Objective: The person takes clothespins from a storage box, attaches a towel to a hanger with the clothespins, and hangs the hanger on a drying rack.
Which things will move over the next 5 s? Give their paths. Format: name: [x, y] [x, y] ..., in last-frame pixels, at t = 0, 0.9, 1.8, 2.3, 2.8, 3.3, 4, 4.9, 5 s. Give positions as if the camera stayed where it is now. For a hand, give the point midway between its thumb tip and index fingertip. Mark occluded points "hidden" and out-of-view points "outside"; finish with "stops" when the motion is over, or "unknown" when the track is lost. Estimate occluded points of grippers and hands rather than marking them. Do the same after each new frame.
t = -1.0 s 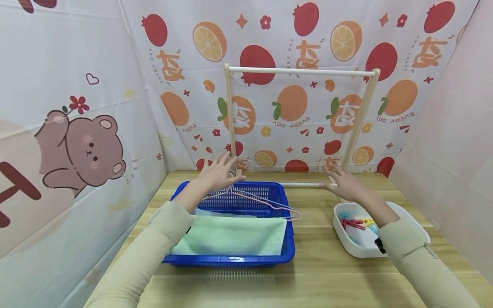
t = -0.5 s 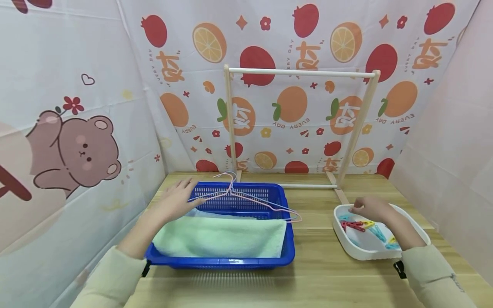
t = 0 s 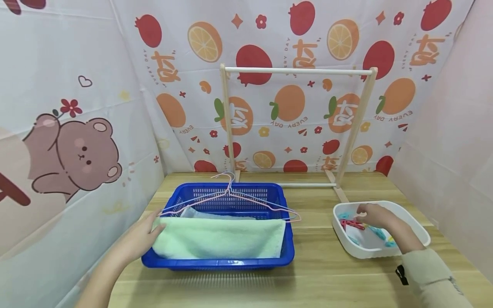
left hand: [149, 216] [135, 244] [136, 248] stops
right hand: [344, 220] [342, 214] [341, 213] [341, 213] [341, 215] [339, 215] [339, 214] [331, 214] [331, 213]

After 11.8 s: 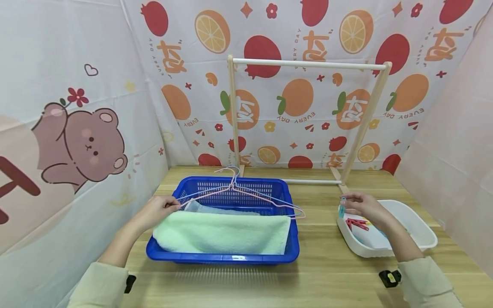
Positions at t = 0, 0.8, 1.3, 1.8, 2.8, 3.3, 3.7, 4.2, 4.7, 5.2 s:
pink wire hanger: [233, 187] [234, 176] [235, 175] [236, 171] [238, 156] [237, 145] [236, 139] [236, 131] stops
light green towel: [222, 234] [222, 233] [221, 233] [222, 232] [223, 222] [224, 216] [223, 212] [225, 207] stops
turquoise clothespin: [342, 209] [342, 209] [342, 209] [342, 209] [340, 199] [338, 194] [334, 189] [330, 185] [326, 182] [323, 177]
left hand: [166, 207] [162, 199] [161, 199] [162, 196] [161, 186] [157, 178] [155, 172] [153, 168] stops
right hand: [330, 200] [331, 199] [330, 199] [331, 199] [330, 190] [327, 186] [324, 182] [320, 178] [317, 175] [316, 170]

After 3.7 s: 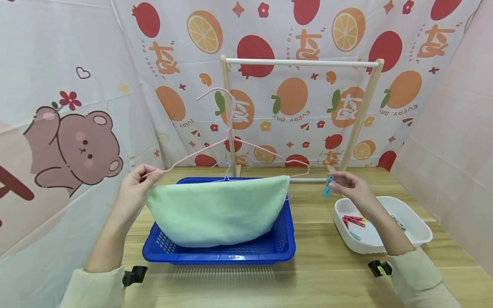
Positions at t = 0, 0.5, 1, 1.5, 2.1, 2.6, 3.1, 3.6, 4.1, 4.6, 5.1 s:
pink wire hanger: [230, 139] [229, 131] [229, 129] [232, 128] [237, 129] [238, 129] [240, 130] [239, 130] [240, 132] stops
turquoise clothespin: [328, 187] [324, 183] [320, 180] [317, 176] [314, 175] [314, 175] [314, 176] [313, 176] [313, 172] [314, 171] [312, 168]
left hand: [148, 174] [146, 169] [146, 168] [149, 168] [148, 165] [151, 163] [150, 164] [149, 165] stops
right hand: [318, 181] [315, 177] [311, 173] [310, 168] [306, 167] [306, 168] [305, 169] [305, 168] [305, 165] stops

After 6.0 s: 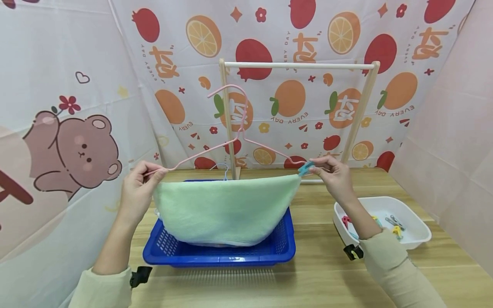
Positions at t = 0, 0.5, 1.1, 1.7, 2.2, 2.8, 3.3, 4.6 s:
right hand: [299, 165] [296, 169] [292, 172] [293, 173] [292, 175] [291, 172] [290, 171] [329, 176]

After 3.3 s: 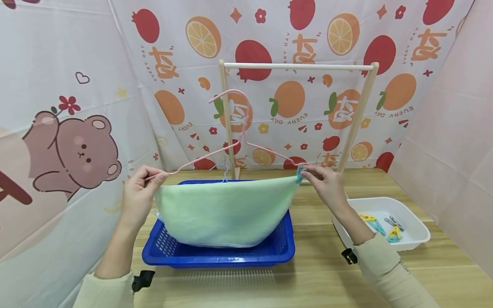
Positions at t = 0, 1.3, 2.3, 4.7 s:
right hand: [290, 171] [329, 177] [355, 199] unknown

